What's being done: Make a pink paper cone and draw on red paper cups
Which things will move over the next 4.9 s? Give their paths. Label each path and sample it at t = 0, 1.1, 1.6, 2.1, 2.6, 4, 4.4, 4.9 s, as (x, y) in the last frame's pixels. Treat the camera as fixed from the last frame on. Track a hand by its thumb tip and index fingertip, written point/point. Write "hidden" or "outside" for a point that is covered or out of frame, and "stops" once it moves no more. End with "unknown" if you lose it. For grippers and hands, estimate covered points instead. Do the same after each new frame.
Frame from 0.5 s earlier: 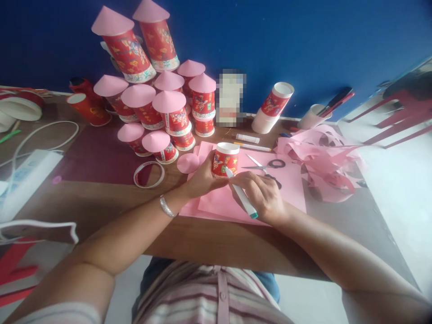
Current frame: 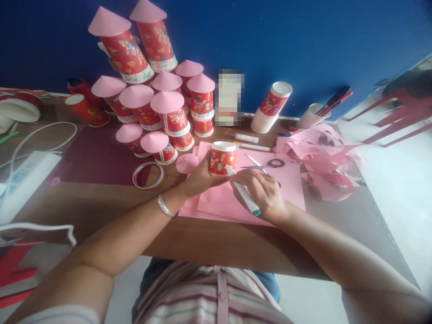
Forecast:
white marker with teal end: (244, 193) (251, 188) (256, 188) (258, 192) (260, 186) (257, 191) (255, 194) (259, 187)
right hand: (239, 183)/(230, 178) (245, 178)/(236, 174) (245, 178)/(240, 176) (245, 180)/(240, 179) (248, 175)/(242, 174) (244, 179)/(240, 179) (242, 183)/(238, 182) (247, 175)/(242, 175)

